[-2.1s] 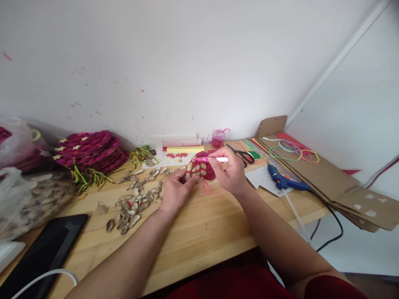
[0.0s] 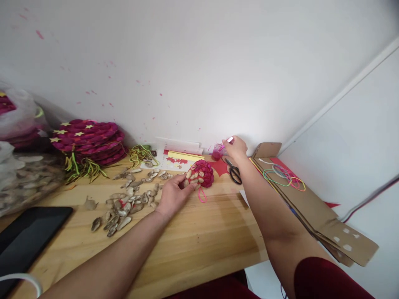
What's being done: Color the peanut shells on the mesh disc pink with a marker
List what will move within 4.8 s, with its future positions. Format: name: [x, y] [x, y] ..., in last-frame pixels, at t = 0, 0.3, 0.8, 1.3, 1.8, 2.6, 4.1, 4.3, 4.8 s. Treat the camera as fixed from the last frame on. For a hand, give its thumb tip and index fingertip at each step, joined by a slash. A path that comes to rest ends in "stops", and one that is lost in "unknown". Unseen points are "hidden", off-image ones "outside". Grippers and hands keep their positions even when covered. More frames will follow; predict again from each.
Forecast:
pink and white marker: [226, 144] [235, 141] [217, 170] [215, 172] [218, 171] [220, 170] [222, 164] stops
right hand: [222, 141]/[225, 145] [235, 135]/[236, 141] [217, 169]/[218, 170] [213, 170]/[214, 171] [215, 170]/[215, 170] [218, 169]/[219, 170] [226, 158]/[224, 163] stops

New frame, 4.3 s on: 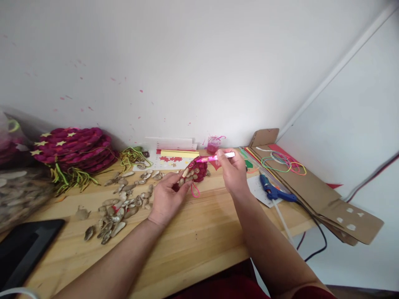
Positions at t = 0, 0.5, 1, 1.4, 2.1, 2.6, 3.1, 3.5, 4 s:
pink and white marker: [216, 157] [213, 158] [213, 158] [212, 158] [208, 160] stops
right hand: [218, 150]/[219, 156] [217, 150]/[217, 155] [214, 152]/[217, 157] [213, 152]/[214, 157] [209, 157]/[210, 161] stops

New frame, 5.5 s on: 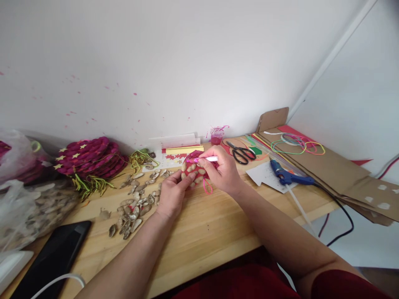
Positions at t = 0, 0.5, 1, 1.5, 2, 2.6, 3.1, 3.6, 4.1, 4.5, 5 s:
pink peanut shell disc: [196, 165] [196, 166] [196, 166] [202, 168] stops
pink and white marker: [204, 159] [205, 158] [204, 159] [209, 155] [208, 156] [206, 159] [209, 155] [207, 156] [210, 154] [207, 156] [210, 154]
right hand: [201, 158]/[202, 161] [202, 157]/[204, 159] [201, 158]/[203, 161] [207, 153]/[209, 155] [206, 154]/[207, 157] [204, 157]/[205, 159] [207, 154]/[208, 156] stops

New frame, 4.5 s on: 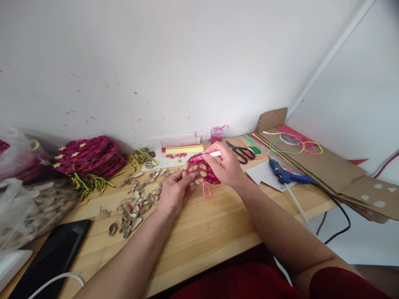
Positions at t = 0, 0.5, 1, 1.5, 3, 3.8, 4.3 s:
pink and white marker: [208, 155] [210, 153] [208, 155] [208, 155] [210, 153] [218, 148] [219, 147]
right hand: [207, 152]/[208, 155] [207, 152]/[208, 155] [206, 153]/[207, 155] [206, 153]/[208, 156] [208, 151]/[209, 153] [214, 145]/[216, 148] [218, 141]/[221, 147]

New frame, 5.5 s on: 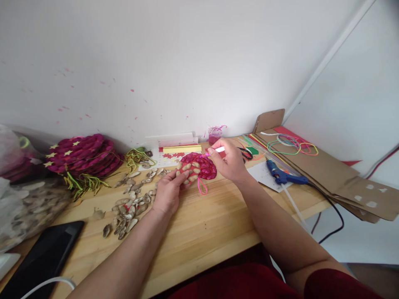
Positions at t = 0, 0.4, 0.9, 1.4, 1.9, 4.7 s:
pink and white marker: [213, 152] [218, 148] [226, 121] [218, 128] [223, 128] [201, 160]
right hand: [210, 150]/[213, 152] [215, 144]/[218, 148] [223, 116]/[226, 120] [214, 127]/[218, 129] [220, 123]/[224, 129] [201, 159]/[201, 160]

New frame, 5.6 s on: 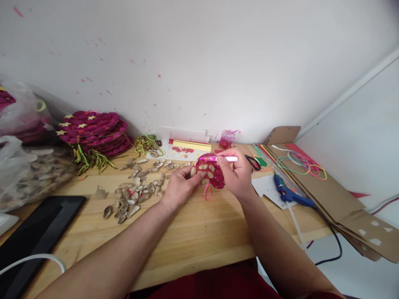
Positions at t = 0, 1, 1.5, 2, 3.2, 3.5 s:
left hand: [207, 172]/[204, 177] [209, 172]/[206, 171] [207, 170]/[205, 169] stops
right hand: [220, 157]/[219, 157] [219, 158]/[219, 158] [216, 161]/[216, 162] [219, 159]/[218, 161] [213, 162]/[213, 166] [214, 162]/[213, 165]

